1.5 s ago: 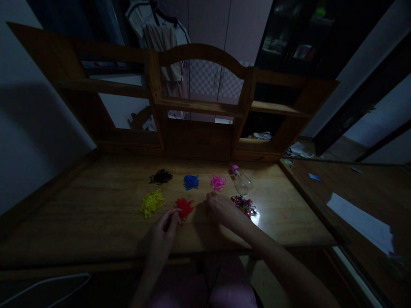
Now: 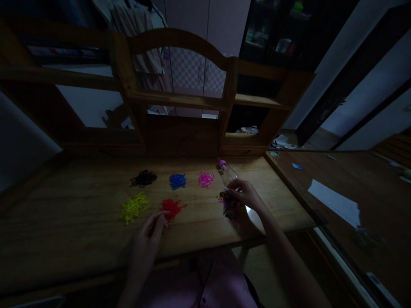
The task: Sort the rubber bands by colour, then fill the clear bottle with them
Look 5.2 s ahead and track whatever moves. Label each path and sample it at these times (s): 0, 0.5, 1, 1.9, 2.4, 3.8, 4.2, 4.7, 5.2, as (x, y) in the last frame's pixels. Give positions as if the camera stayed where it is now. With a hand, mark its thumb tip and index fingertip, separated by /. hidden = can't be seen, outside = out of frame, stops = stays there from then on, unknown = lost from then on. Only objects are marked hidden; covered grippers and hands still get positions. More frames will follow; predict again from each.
black rubber band: hidden (230, 186) (231, 189) (228, 191) (230, 193) (148, 177) hidden hidden hidden
left hand: (165, 217)/(167, 215) (164, 218)/(167, 215) (164, 218)/(167, 215) (164, 218)/(167, 215) (164, 218)/(167, 215) (160, 225)/(167, 216) (160, 227)/(165, 217) (162, 227)/(166, 217) (164, 224)/(163, 219)
right hand: (228, 190)/(228, 188) (234, 187)/(232, 184) (236, 191)/(233, 186) (232, 190)/(228, 190) (232, 191)/(231, 190) (153, 177)/(147, 179) (182, 164)/(177, 161) (222, 191)/(220, 189) (222, 192)/(219, 191)

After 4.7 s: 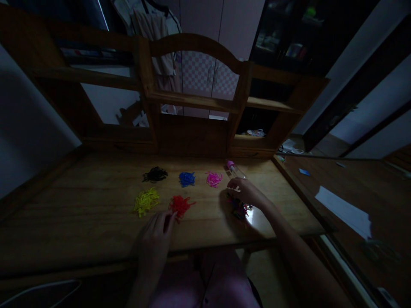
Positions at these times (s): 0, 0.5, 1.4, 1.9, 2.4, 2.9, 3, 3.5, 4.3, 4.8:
black rubber band: hidden hidden hidden (229, 192) (213, 207) (223, 196) (223, 194) (205, 200) (163, 177) hidden
left hand: (173, 221)/(176, 213) (175, 219)/(173, 215) (176, 218)/(173, 215) (174, 216)/(170, 215) (220, 214)/(220, 213) (196, 221)/(196, 220) (185, 219)/(186, 215) (145, 208)/(140, 204) (156, 215)/(156, 207) (157, 217)/(158, 210)
right hand: (231, 191)/(229, 189) (230, 193)/(227, 191) (231, 200)/(229, 194) (229, 191)/(229, 189) (217, 208)/(215, 202) (226, 196)/(225, 190) (226, 195)/(226, 190) (211, 201)/(211, 196) (167, 177)/(165, 176) (194, 163)/(190, 162)

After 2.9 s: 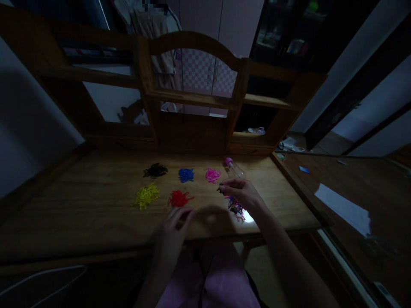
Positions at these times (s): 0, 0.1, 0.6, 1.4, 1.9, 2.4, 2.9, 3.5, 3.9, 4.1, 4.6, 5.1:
black rubber band: (220, 189) (220, 187) (203, 193) (163, 172) hidden hidden hidden hidden hidden hidden hidden hidden
small tangle of mixed rubber bands: hidden hidden hidden hidden hidden hidden hidden (237, 190) (227, 196) (227, 198) (232, 195) (233, 195)
left hand: (194, 213)/(194, 212) (183, 211)/(185, 208) (145, 201)/(141, 197) (157, 207)/(156, 200) (157, 209)/(158, 203) (158, 209)/(158, 203) (159, 208)/(158, 205) (160, 208)/(161, 206) (221, 201)/(221, 196) (227, 203)/(226, 198) (221, 203)/(223, 197) (145, 207)/(144, 201)
right hand: (223, 189)/(222, 184) (223, 188)/(223, 184) (208, 193)/(209, 190) (167, 172)/(165, 171) (193, 159)/(188, 158) (245, 195)/(236, 187) (234, 195)/(230, 193) (238, 187)/(237, 185) (231, 195)/(230, 192) (231, 196)/(230, 194) (239, 193)/(237, 191) (239, 194)/(238, 192)

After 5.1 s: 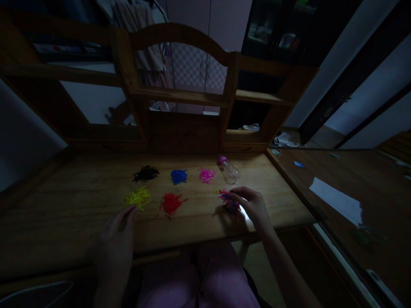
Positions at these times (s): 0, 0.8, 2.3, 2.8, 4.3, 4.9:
small tangle of mixed rubber bands: (227, 196) (210, 205) (209, 209) (200, 213) (204, 208) (201, 212)
left hand: (133, 214)/(133, 207) (204, 211)/(204, 207) (124, 213)/(128, 212) (204, 221)/(199, 210) (201, 213)/(198, 212) (201, 216)/(195, 216)
right hand: (232, 194)/(231, 193) (213, 201)/(213, 198) (212, 207)/(211, 203) (203, 210)/(203, 207) (210, 208)/(208, 204) (207, 212)/(205, 206)

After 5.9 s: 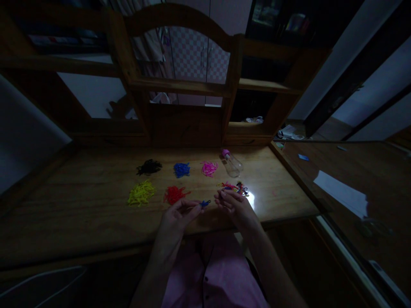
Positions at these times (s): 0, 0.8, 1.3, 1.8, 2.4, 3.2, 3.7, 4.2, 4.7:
blue rubber band: (205, 204) (204, 202) (203, 200) (181, 168) hidden hidden hidden hidden hidden
black rubber band: (218, 197) (215, 198) (226, 195) (240, 195) (179, 166) hidden hidden hidden hidden
left hand: (201, 207)/(198, 207) (203, 205)/(198, 206) (201, 205)/(197, 205) (182, 171)/(183, 171) (170, 197)/(168, 200) (170, 208)/(171, 219) (169, 209)/(163, 231) stops
right hand: (223, 193)/(220, 192) (222, 198)/(222, 194) (234, 196)/(233, 192) (243, 196)/(243, 192) (178, 168)/(180, 165) (220, 153)/(218, 152) (248, 198)/(244, 192) (238, 203)/(233, 199) (247, 206)/(244, 203)

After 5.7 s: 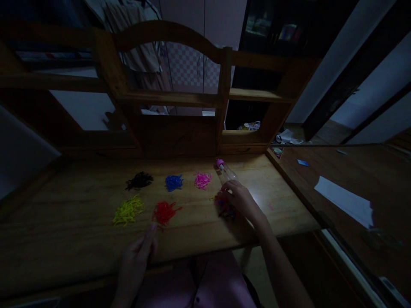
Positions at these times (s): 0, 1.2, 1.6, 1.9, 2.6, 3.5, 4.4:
pink rubber band: hidden (224, 193) (221, 192) (215, 190) hidden hidden hidden
small clump of pink and red rubber bands: hidden hidden hidden hidden hidden (221, 200) (202, 222)
left hand: (156, 229)/(151, 254) (156, 231)/(151, 254) (157, 231)/(151, 254) (157, 231)/(152, 254) (157, 233)/(151, 256) (161, 227)/(167, 240) (193, 220)/(193, 218)
right hand: (226, 193)/(222, 192) (225, 196)/(224, 194) (225, 193)/(221, 191) (217, 189)/(215, 187) (231, 193)/(223, 191) (221, 205)/(222, 201) (210, 225)/(208, 220)

